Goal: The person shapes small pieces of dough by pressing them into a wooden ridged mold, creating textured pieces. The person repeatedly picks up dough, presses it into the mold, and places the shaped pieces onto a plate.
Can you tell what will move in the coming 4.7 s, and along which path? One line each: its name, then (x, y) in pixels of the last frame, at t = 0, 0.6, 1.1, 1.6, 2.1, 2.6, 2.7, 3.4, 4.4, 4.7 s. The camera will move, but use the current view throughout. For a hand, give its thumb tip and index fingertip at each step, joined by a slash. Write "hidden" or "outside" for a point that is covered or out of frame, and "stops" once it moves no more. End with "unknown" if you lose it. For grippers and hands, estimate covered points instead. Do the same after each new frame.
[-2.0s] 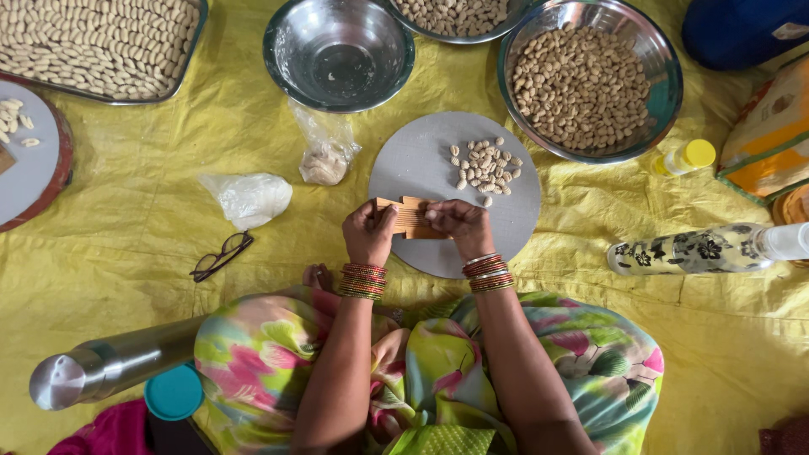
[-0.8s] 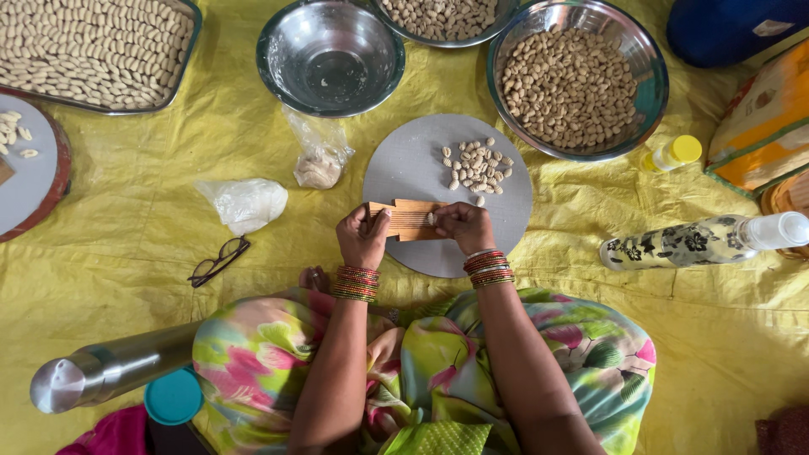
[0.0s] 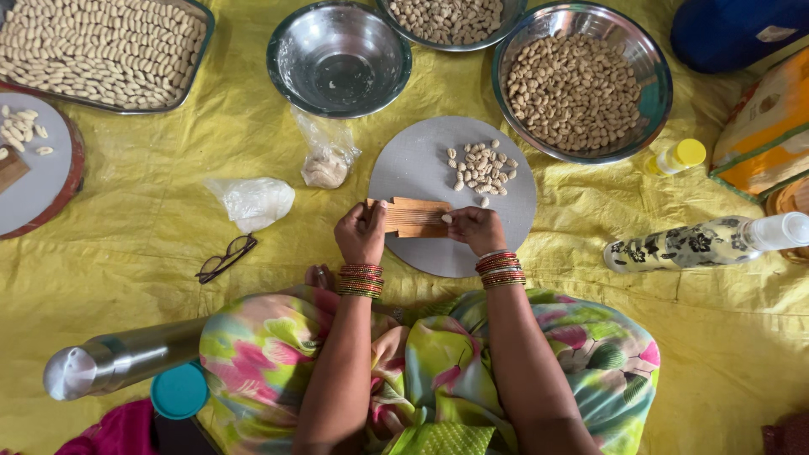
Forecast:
small dough piece: (446, 219) (464, 203) hidden hidden hidden hidden hidden hidden hidden hidden
small dough piece: hidden hidden hidden hidden (407, 216) (409, 220) (409, 220) (441, 199) (442, 205) (447, 204)
left hand: (382, 201)/(377, 223) (363, 202)/(363, 217) (370, 213)/(349, 213) (385, 205)/(382, 210) (394, 219)/(398, 224) (399, 220)/(399, 226) (400, 221)/(398, 228) (378, 211)/(377, 213) (358, 209)/(349, 221) (377, 206)/(364, 230)
right hand: (458, 218)/(451, 217) (466, 210)/(468, 199) (464, 201)/(463, 179) (462, 197)/(462, 192) (413, 224)/(406, 209) (410, 224)/(409, 213) (408, 228)/(412, 216) (446, 202)/(444, 193) (445, 205)/(445, 197) (448, 204)/(449, 200)

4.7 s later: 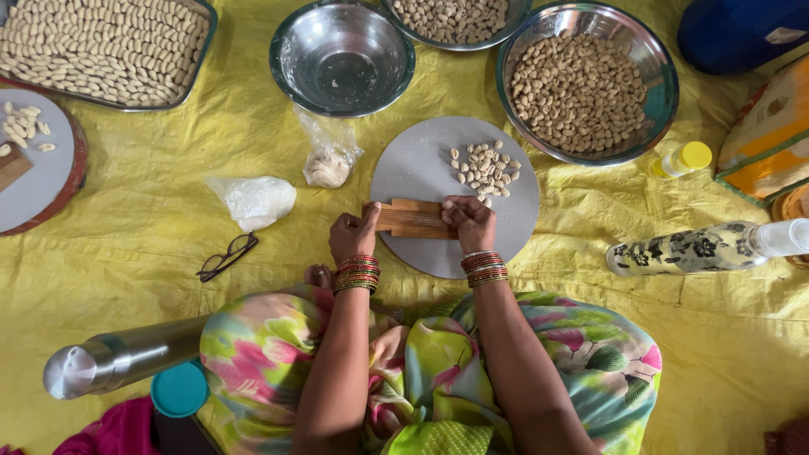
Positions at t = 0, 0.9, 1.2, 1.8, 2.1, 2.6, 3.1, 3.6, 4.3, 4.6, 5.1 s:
small dough piece: (447, 205) (424, 217) (428, 218) (436, 219) (440, 222) (451, 220) (467, 216) (450, 210) (425, 220) stops
left hand: (377, 207)/(365, 231) (385, 198)/(375, 222) (386, 200)/(374, 226) (385, 202)/(377, 226) (386, 205)/(380, 226) (382, 202)/(374, 225) (376, 215)/(365, 233) (422, 216)/(419, 215) (421, 216)/(416, 228) (422, 221)/(419, 224) (426, 222)/(421, 225)
right hand: (448, 204)/(449, 201) (429, 220)/(429, 212) (434, 219)/(435, 213) (443, 219)/(443, 214) (449, 222)/(451, 221) (456, 220)/(452, 219) (459, 216)/(465, 212) (456, 212)/(451, 204) (438, 222)/(434, 216) stops

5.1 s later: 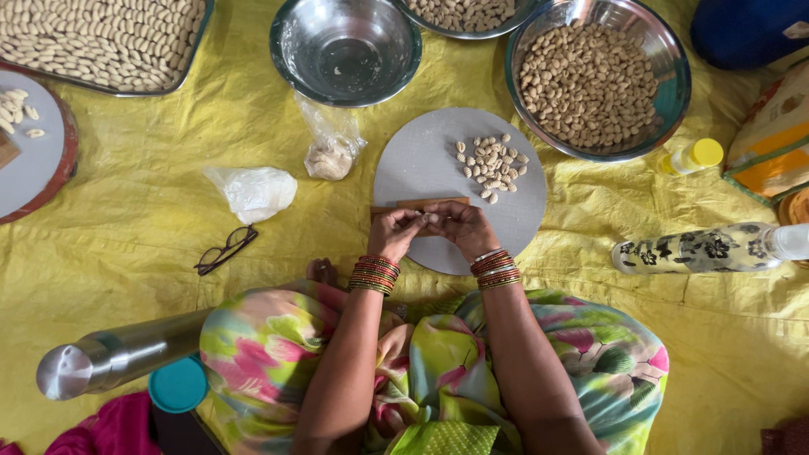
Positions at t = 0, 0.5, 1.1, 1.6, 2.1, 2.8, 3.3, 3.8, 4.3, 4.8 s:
small dough piece: (426, 219) (510, 197) hidden hidden hidden hidden hidden hidden hidden hidden
small dough piece: hidden hidden hidden hidden hidden hidden hidden (483, 185) (455, 198) (426, 212)
pale dough lump: hidden (419, 242) (406, 226) (411, 236) (413, 230) (420, 234) (423, 239) (412, 244) stops
left hand: (427, 216)/(421, 219) (432, 222)/(431, 216) (396, 193)/(403, 194) (414, 202)/(428, 200) (411, 204)/(426, 204) (424, 209)/(438, 217) (431, 217)/(437, 213) (419, 208)/(429, 211) (417, 204)/(426, 223) (421, 212)/(426, 215)
right hand: (438, 219)/(431, 210) (522, 198)/(518, 190) (412, 236)/(405, 212) (419, 227)/(413, 213) (419, 231)/(412, 215) (437, 217)/(428, 209) (513, 184)/(514, 176) (486, 188)/(487, 179) (451, 200)/(435, 203) (430, 219)/(429, 207)

